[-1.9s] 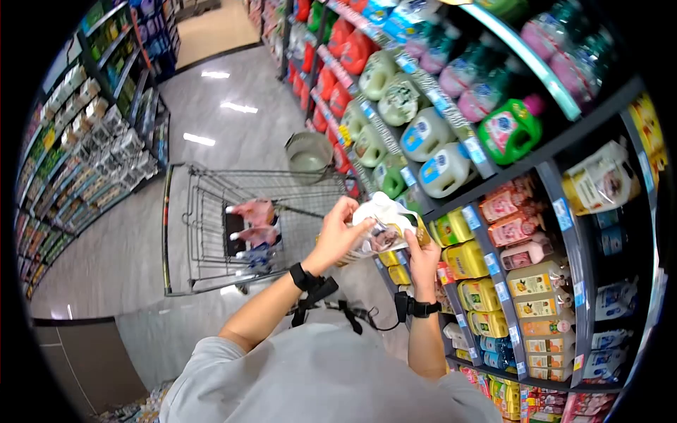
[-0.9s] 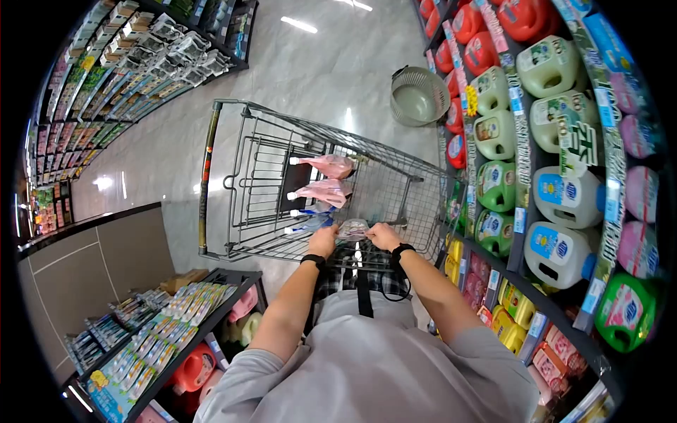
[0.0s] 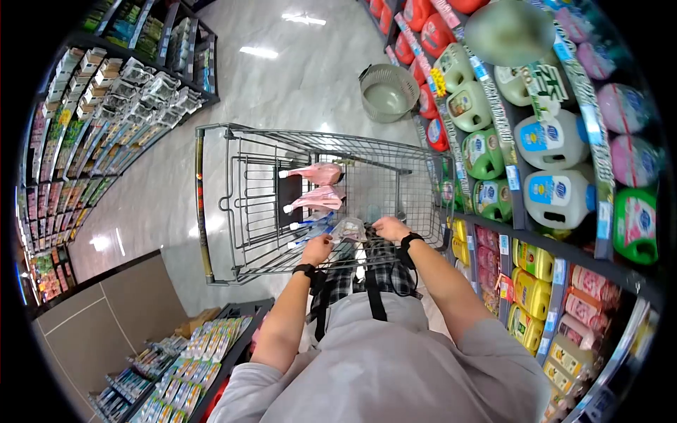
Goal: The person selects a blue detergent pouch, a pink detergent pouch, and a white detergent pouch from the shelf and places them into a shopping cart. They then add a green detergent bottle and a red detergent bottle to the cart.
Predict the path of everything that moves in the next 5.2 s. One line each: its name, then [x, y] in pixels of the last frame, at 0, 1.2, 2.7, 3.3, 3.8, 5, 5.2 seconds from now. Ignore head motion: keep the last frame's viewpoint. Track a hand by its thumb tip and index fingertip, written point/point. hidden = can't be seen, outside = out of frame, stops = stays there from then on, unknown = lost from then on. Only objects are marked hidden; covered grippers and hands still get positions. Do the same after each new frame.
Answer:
white and gold detergent pouch: hidden hidden [535, 308] [353, 254] [357, 218] [349, 212] [349, 212]
left hand: [334, 241]/[330, 235] [552, 309]/[556, 300] [552, 359]/[562, 342] [325, 254]/[321, 240] [340, 223]/[337, 214] [311, 259]/[306, 254] [305, 268]/[299, 260]
right hand: [377, 231]/[373, 223] [612, 374]/[619, 367] [560, 312]/[568, 298] [370, 263]/[373, 252] [377, 217]/[376, 212] [404, 242]/[408, 237] [404, 256]/[412, 245]

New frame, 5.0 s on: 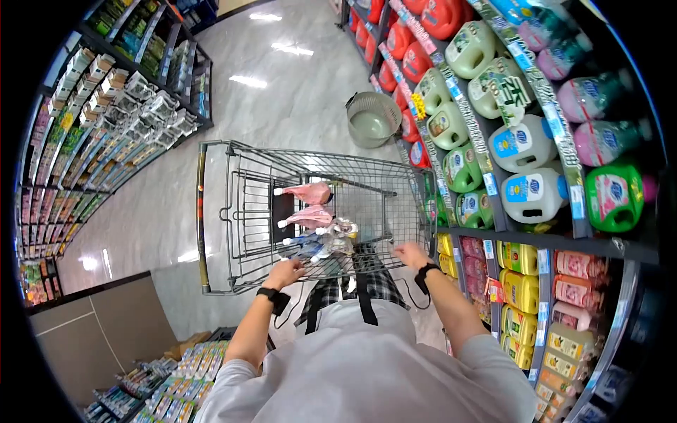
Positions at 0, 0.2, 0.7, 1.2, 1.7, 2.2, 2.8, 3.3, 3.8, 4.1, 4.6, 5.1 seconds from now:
metal shopping cart: [319, 217] [318, 216] [315, 212] [292, 183] [266, 153] [247, 128] [257, 111] [279, 103] [251, 106] stops
green detergent bottle with pink cap: [616, 197] [616, 197] [616, 197] [616, 197] [616, 197] [616, 197] [616, 197] [616, 197] [616, 197] [626, 196] [614, 200] [605, 173]
left hand: [306, 270]/[301, 266] [299, 279]/[293, 273] [297, 275]/[295, 266] [274, 244]/[273, 240] [247, 210]/[248, 210] [228, 173]/[229, 175] [231, 150]/[229, 155] [302, 158]/[296, 148] [593, 194]/[604, 184] [635, 199]/[642, 168] [611, 203]/[625, 178] [610, 190]/[621, 155]
right hand: [392, 251]/[396, 248] [394, 265]/[400, 256] [384, 258]/[399, 242] [360, 220]/[377, 208] [328, 186]/[334, 170] [311, 141]/[312, 136] [335, 149]/[340, 149] [434, 191]/[437, 187] [611, 209]/[626, 218] [622, 194]/[633, 217] [609, 188]/[627, 211] [597, 169]/[625, 186]

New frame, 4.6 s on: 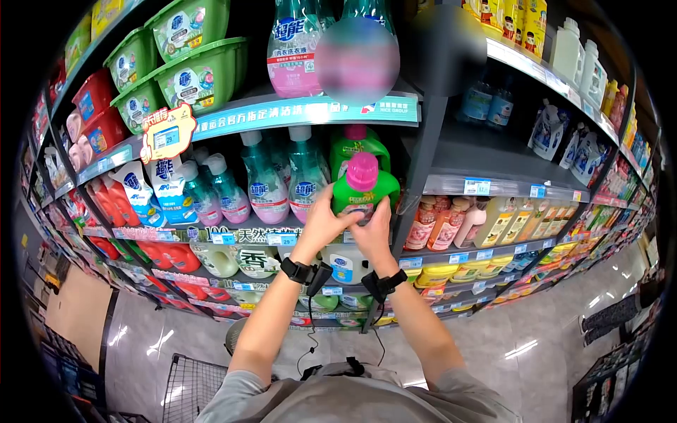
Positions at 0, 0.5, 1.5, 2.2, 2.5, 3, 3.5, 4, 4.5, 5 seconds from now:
green detergent bottle with pink cap: [363, 190] [327, 227] outside [192, 417] [202, 416] [212, 420] stops
left hand: [360, 213]/[342, 179] [336, 253]/[307, 218] outside outside [190, 419]/[185, 420] outside outside [225, 418]/[221, 411] [280, 360]/[275, 351] [318, 281]/[314, 267]
right hand: [346, 212]/[373, 186] [317, 256]/[338, 220] [190, 421]/[195, 421] [189, 413]/[188, 409] [201, 409]/[199, 406] [214, 415]/[210, 413] [203, 391]/[202, 390] [243, 398]/[242, 393] [298, 354]/[296, 348] [345, 270]/[343, 264]

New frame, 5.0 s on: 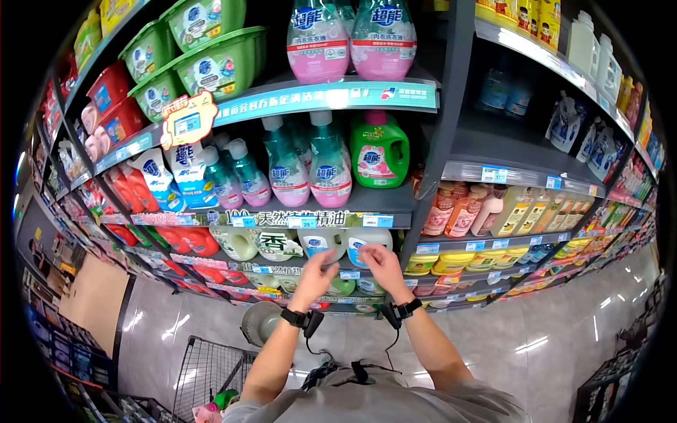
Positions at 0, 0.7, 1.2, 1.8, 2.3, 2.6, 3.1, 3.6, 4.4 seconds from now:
teal and pink pump bottle: [329, 167] [328, 166] [324, 183] [225, 286] [171, 384] [173, 400] [185, 389] [200, 392] [204, 399]
left hand: [337, 264]/[333, 250] [321, 199]/[302, 168] [327, 203]/[307, 181] [236, 295]/[218, 279] [186, 391]/[170, 383] [188, 405]/[167, 401] [195, 396]/[190, 395] [205, 393]/[200, 396] [212, 403]/[213, 400]
right hand: [363, 253]/[362, 247] [330, 190]/[348, 165] [334, 202]/[350, 172] [251, 294]/[240, 269] [162, 390]/[152, 366] [176, 409]/[157, 391] [188, 394]/[177, 381] [201, 395]/[193, 386] [215, 392]/[216, 391]

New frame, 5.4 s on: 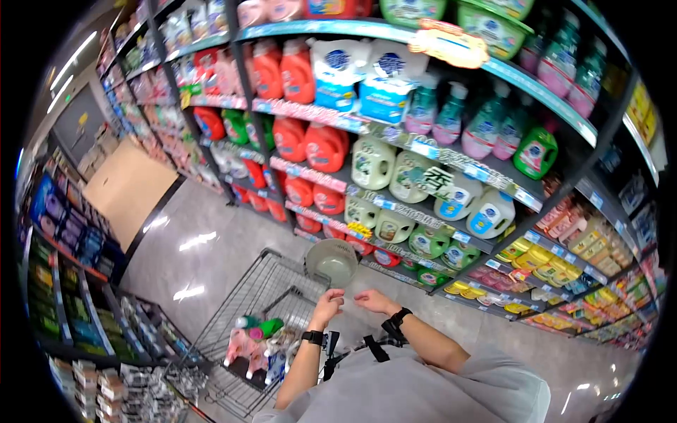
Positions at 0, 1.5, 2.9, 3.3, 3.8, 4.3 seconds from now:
teal and pink pump bottle: [484, 127] [488, 126] [356, 270] [297, 336] [258, 334] [240, 302]
left hand: [341, 298]/[343, 289] [495, 130]/[480, 107] [371, 281]/[346, 261] [302, 340]/[280, 326] [262, 342]/[241, 334] [239, 310]/[224, 303]
right hand: [354, 301]/[354, 297] [492, 135]/[500, 127] [370, 285]/[369, 246] [292, 353]/[284, 323] [253, 352]/[244, 323] [234, 318]/[229, 286]

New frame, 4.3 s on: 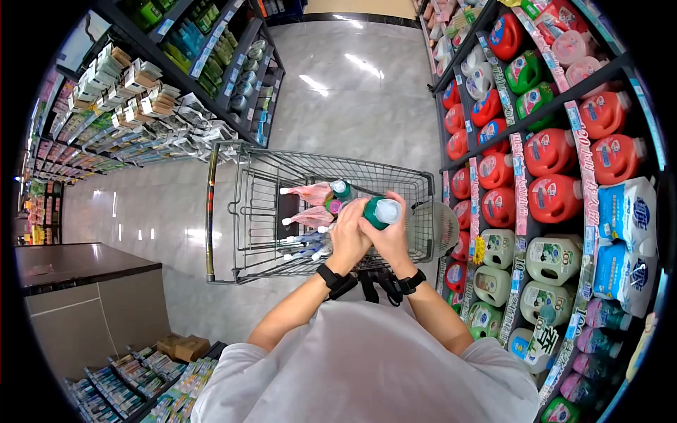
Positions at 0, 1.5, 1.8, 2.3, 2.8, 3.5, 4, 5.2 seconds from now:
teal and pink pump bottle: [380, 214] [369, 243] [369, 245] [362, 251] stops
small teal and pink pump bottle: [598, 343] [598, 343] [598, 343] [598, 343] [598, 343] [598, 343] [598, 343] [544, 392]
left hand: [370, 216]/[368, 196] [368, 259]/[363, 244] [366, 256]/[360, 241] [358, 256]/[359, 246] [391, 283]/[396, 276] [511, 361]/[520, 351] [577, 352]/[591, 348] [535, 401]/[555, 385]
right hand: [357, 218]/[391, 189] [363, 249]/[367, 231] [365, 260]/[365, 237] [392, 252]/[392, 241] [398, 304]/[402, 296] [496, 354]/[501, 346] [577, 368]/[585, 364] [534, 392]/[553, 395]

